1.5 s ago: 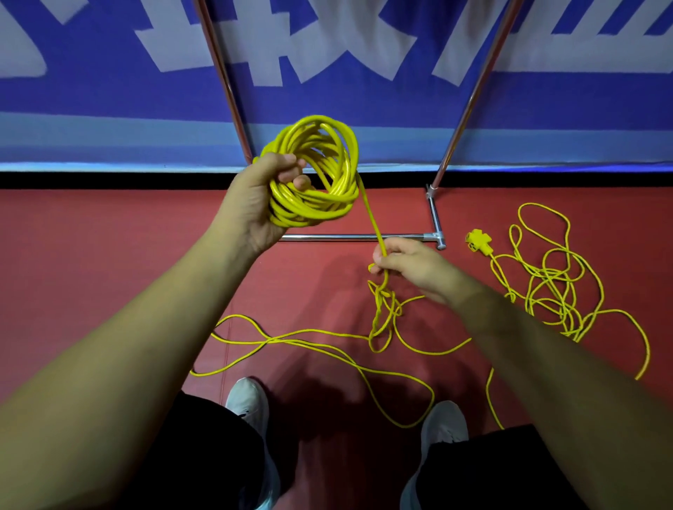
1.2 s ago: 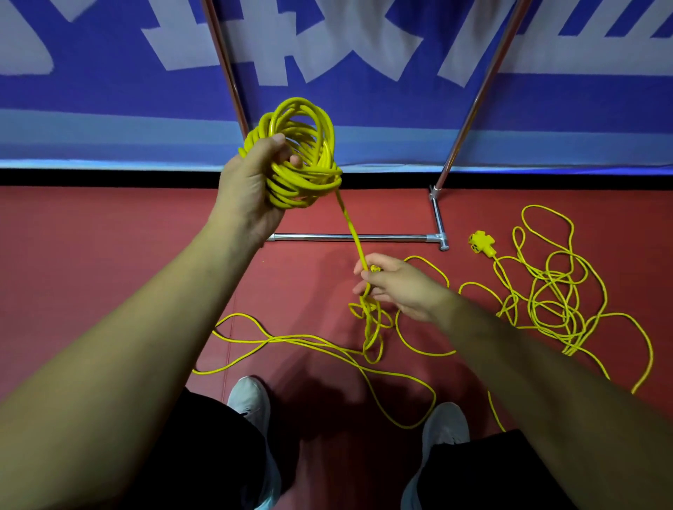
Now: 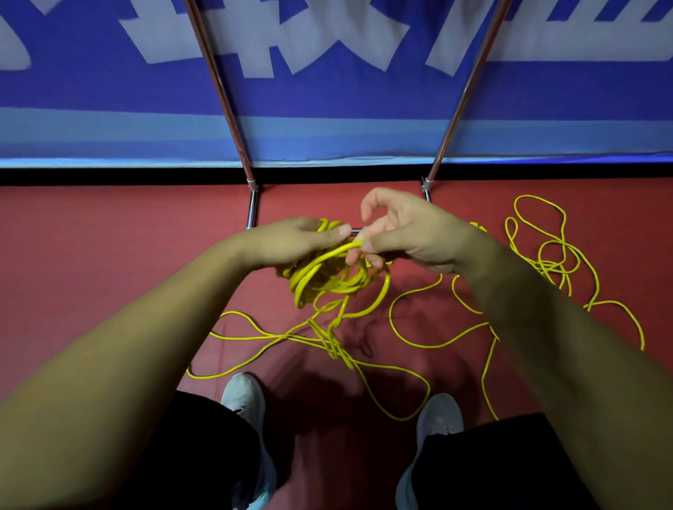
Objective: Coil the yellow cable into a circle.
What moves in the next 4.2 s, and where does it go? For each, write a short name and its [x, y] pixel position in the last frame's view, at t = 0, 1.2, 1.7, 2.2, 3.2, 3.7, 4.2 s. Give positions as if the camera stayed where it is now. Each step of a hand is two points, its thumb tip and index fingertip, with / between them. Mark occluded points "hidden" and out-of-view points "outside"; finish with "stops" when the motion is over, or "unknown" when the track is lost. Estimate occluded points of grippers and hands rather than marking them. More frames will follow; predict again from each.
yellow cable: [328, 273] [287, 222] [319, 238] [319, 243] [310, 234] [320, 218] [274, 194]
left hand: [357, 230]/[335, 258] [301, 186]/[288, 197] [322, 186]/[314, 200] [315, 184]/[314, 195] [301, 169]/[306, 182] [309, 175]/[307, 178] [253, 157]/[252, 163]
right hand: [363, 250]/[365, 221] [439, 249]/[416, 243] [354, 258]/[351, 271] [380, 221]/[377, 216] [398, 199]/[391, 207] [355, 264]/[347, 270] [326, 276]/[329, 286]

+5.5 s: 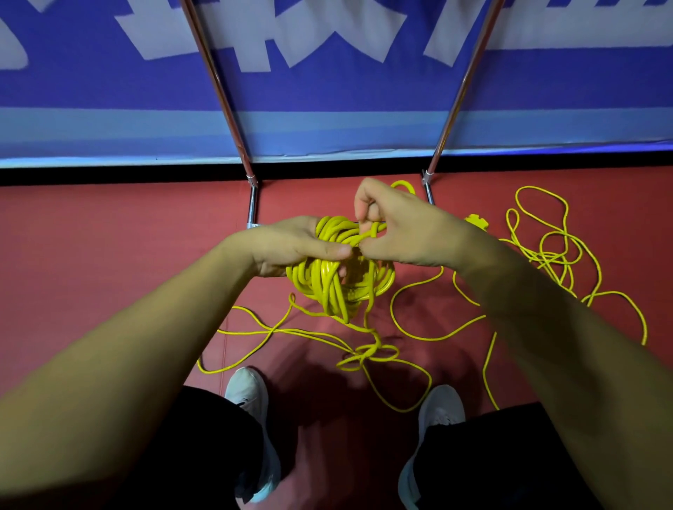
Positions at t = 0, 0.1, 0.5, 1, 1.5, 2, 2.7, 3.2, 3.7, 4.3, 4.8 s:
yellow cable: [331, 273] [335, 281] [321, 224] [302, 259] [309, 237] [306, 250] [324, 260] [320, 242] [329, 253] [324, 234] [306, 189]
left hand: [358, 268]/[352, 267] [359, 278]/[350, 269] [326, 245]/[310, 240] [286, 244]/[289, 245] [278, 195]/[287, 182] [283, 253]/[285, 246] [294, 270]/[315, 269] [299, 246]/[307, 236] [308, 226]/[310, 228] [296, 197]/[306, 194] [286, 148]/[294, 150]
right hand: [363, 246]/[360, 220] [364, 247]/[359, 221] [373, 238]/[361, 216] [430, 228]/[411, 230] [374, 245]/[373, 248] [388, 199]/[376, 216] [350, 248]/[324, 225] [355, 227]/[353, 226] [394, 211]/[378, 203] [390, 214]/[388, 227] [349, 252]/[339, 261]

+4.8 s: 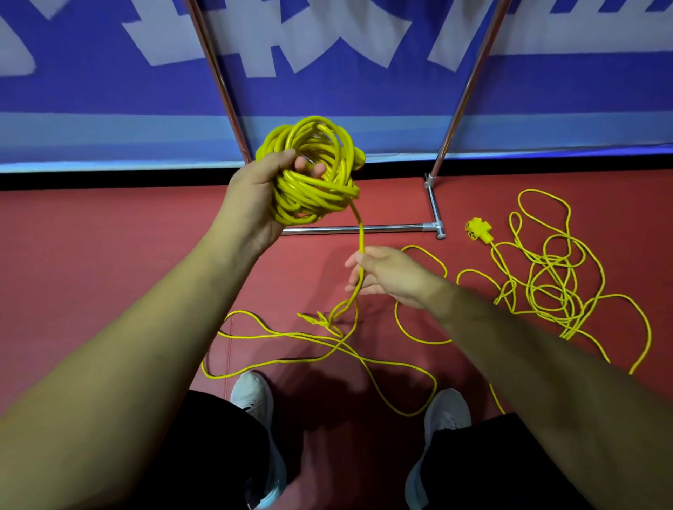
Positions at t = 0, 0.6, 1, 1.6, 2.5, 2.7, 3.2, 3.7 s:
yellow cable: [316, 195] [293, 178] [295, 168] [330, 255] [327, 263] [332, 276] [326, 240] [311, 217]
left hand: [298, 155]/[306, 156] [283, 143]/[289, 151] [316, 173]/[306, 176] [356, 233]/[339, 247] [311, 268]/[312, 263] [318, 259]/[317, 254] [303, 201]/[313, 199] [290, 184]/[294, 183]
right hand: [357, 256]/[347, 266] [333, 259]/[324, 261] [341, 280]/[311, 257] [354, 242]/[344, 231] [398, 250]/[400, 251] [395, 233]/[396, 231] [412, 231]/[386, 208] [402, 220]/[388, 224]

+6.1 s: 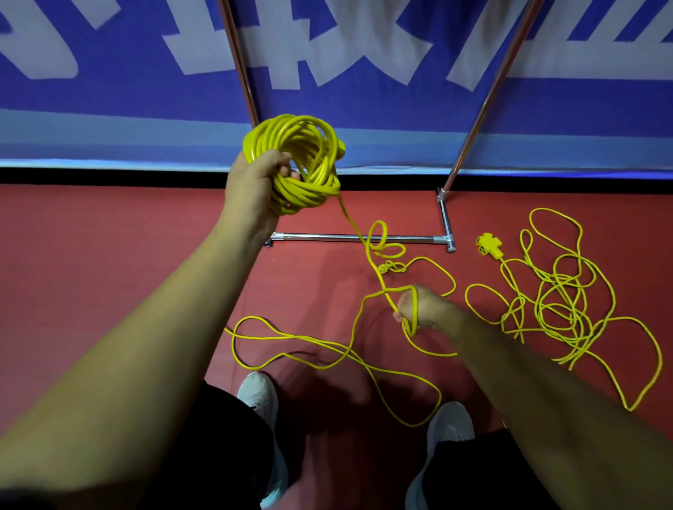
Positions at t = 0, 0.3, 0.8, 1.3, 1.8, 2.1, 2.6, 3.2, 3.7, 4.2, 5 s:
yellow cable: [303, 189] [337, 209] [340, 205] [317, 188] [320, 190] [349, 214] [362, 245] [321, 250] [311, 222] [309, 215] [280, 210]
left hand: [289, 158]/[281, 159] [325, 172]/[320, 168] [326, 168]/[326, 168] [297, 157]/[291, 161] [322, 157]/[314, 162] [362, 228]/[353, 226] [372, 273]/[364, 256] [348, 226]/[335, 229] [323, 185]/[311, 203] [309, 173]/[304, 180] [283, 179]/[277, 183]

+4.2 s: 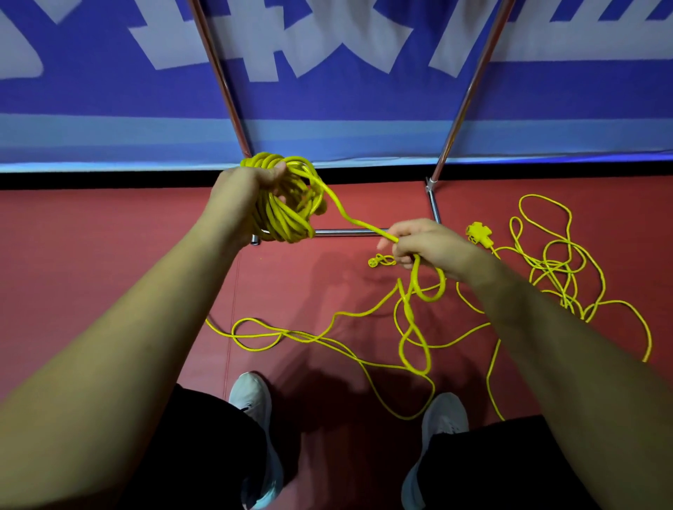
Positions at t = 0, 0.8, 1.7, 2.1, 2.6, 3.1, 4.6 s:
yellow cable: [286, 212] [256, 209] [272, 212] [302, 228] [304, 244] [315, 243] [266, 183]
left hand: [284, 169]/[278, 177] [257, 177]/[252, 181] [260, 167]/[258, 173] [297, 177]/[290, 188] [297, 208]/[288, 210] [304, 176]/[306, 188] [246, 153]/[248, 153]
right hand: [397, 253]/[381, 252] [420, 192]/[383, 224] [405, 277]/[396, 280] [334, 285]/[322, 269] [392, 203]/[390, 210] [373, 228]/[377, 245] [323, 276]/[308, 277]

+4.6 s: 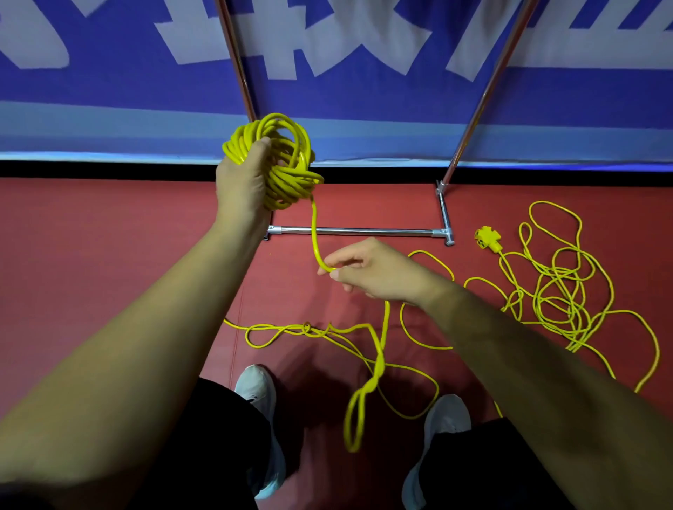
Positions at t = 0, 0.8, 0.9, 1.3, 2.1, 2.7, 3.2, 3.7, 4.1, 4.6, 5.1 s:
yellow cable: [286, 177] [342, 260] [347, 263] [354, 259] [348, 275] [327, 211] [326, 203] [303, 175] [289, 172] [275, 175] [271, 192]
left hand: [268, 147]/[271, 146] [354, 254]/[352, 246] [367, 246]/[357, 251] [366, 279]/[357, 269] [353, 234]/[353, 236] [302, 146]/[323, 146] [298, 148]/[316, 143] [270, 143]/[284, 138] [269, 160]/[272, 163] [262, 155]/[264, 154] [265, 173]/[260, 176]
right hand: [337, 270]/[322, 270] [363, 250]/[361, 244] [364, 235]/[376, 228] [375, 239]/[379, 236] [384, 221]/[400, 229] [401, 239]/[397, 242] [400, 235]/[402, 244] [398, 252]/[385, 234] [354, 255]/[345, 257] [349, 275]/[341, 276] [326, 269]/[324, 280]

